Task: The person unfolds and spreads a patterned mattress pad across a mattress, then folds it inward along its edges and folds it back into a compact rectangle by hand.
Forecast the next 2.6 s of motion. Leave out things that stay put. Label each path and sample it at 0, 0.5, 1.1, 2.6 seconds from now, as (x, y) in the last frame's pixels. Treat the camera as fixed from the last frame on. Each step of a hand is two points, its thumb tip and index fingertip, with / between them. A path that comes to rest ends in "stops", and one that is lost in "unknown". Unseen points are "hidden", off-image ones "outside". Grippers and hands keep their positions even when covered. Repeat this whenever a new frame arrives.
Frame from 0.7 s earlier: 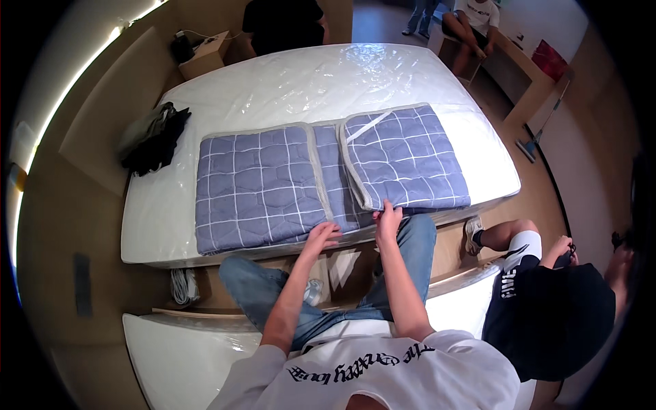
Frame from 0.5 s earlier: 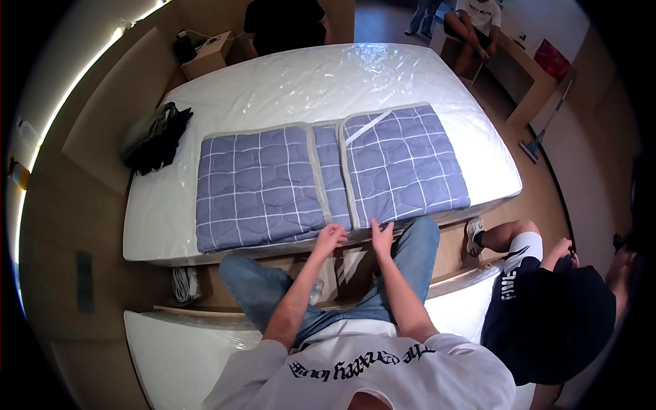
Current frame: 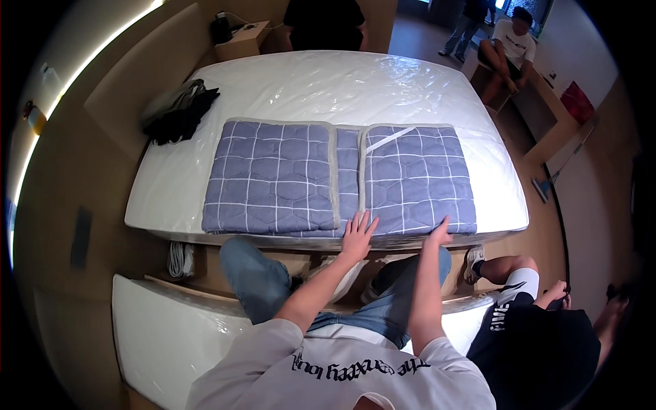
blue checked mattress pad: (346, 178) (348, 178) (282, 167) (274, 175)
left hand: (370, 247)/(377, 219) (380, 230)/(373, 207) (320, 215)/(336, 212) (216, 169)/(214, 171)
right hand: (445, 214)/(446, 228) (473, 190)/(475, 189) (256, 181)/(255, 164) (336, 202)/(339, 198)

